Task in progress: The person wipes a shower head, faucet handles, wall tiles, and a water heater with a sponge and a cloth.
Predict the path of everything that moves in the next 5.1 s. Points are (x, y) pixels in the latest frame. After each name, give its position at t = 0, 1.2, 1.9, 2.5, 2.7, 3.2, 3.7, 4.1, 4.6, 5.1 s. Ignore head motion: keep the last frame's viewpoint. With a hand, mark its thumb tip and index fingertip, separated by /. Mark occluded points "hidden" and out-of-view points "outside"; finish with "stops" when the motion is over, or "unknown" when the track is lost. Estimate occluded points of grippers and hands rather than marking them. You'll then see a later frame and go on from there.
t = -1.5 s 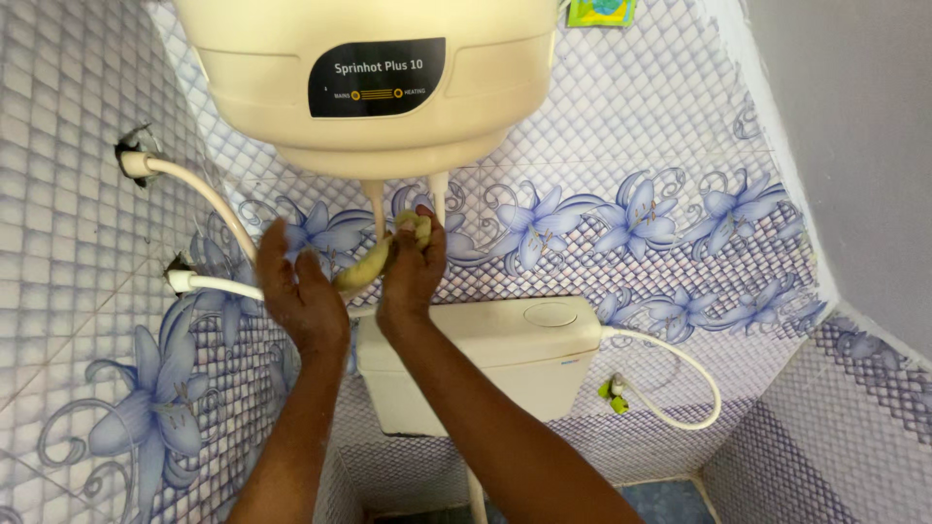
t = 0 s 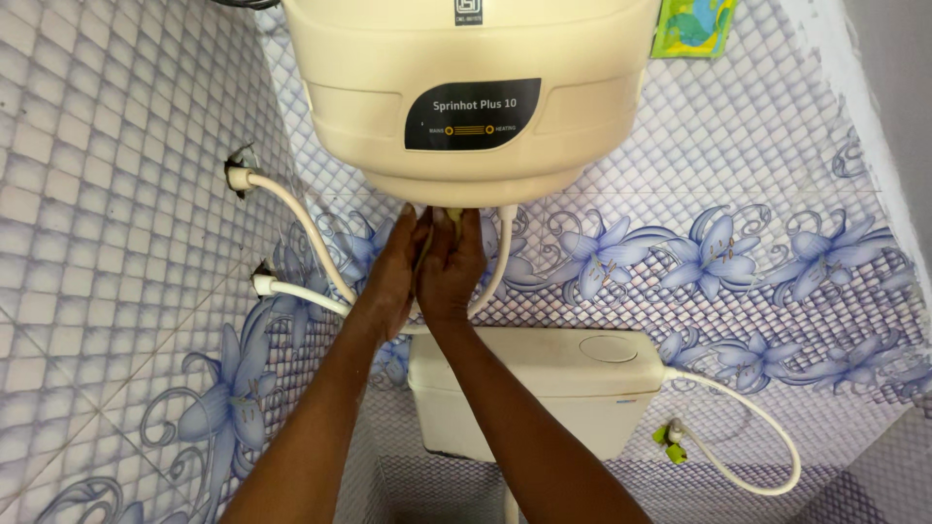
yellow-green sponge cloth: (454, 217) (397, 328) (244, 288) (339, 311) (389, 310) (511, 307) (529, 258) (517, 201) (499, 242) (488, 307)
left hand: (404, 212)/(440, 215) (346, 282)/(350, 275) (241, 311)/(268, 292) (289, 299)/(332, 288) (321, 312)/(358, 311) (351, 316)/(383, 312) (464, 335)/(481, 338) (480, 192)/(511, 204) (480, 246)/(501, 253) (483, 283)/(483, 295)
right hand: (444, 218)/(448, 200) (407, 319)/(406, 308) (253, 309)/(246, 279) (354, 346)/(338, 309) (354, 347)/(347, 314) (480, 328)/(459, 308) (550, 254)/(584, 228) (515, 199)/(538, 170) (513, 262)/(516, 254) (488, 318)/(486, 312)

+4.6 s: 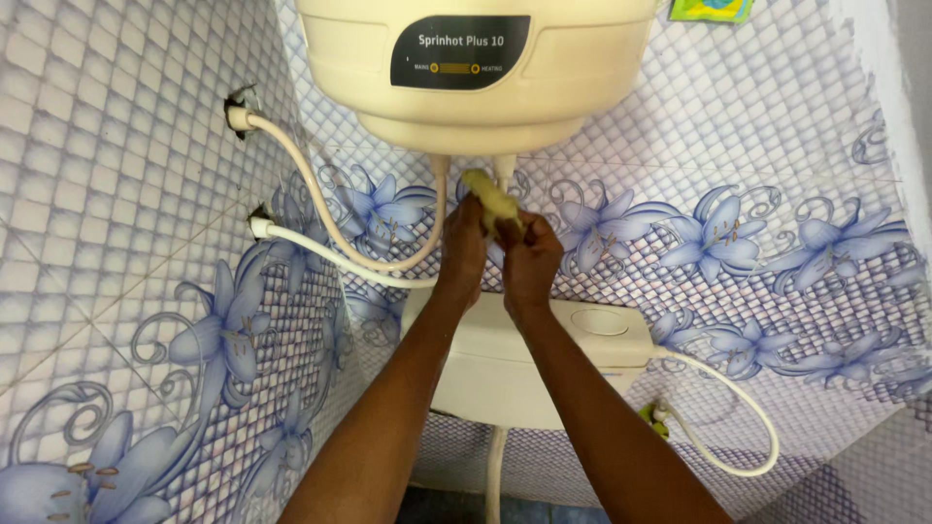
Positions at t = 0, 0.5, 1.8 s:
yellow-green sponge cloth: (492, 198) (476, 262) (419, 198)
left hand: (473, 200)/(493, 210) (474, 235)/(472, 250) (404, 169)/(421, 174)
right hand: (504, 218)/(508, 211) (475, 273)/(473, 267) (427, 206)/(422, 161)

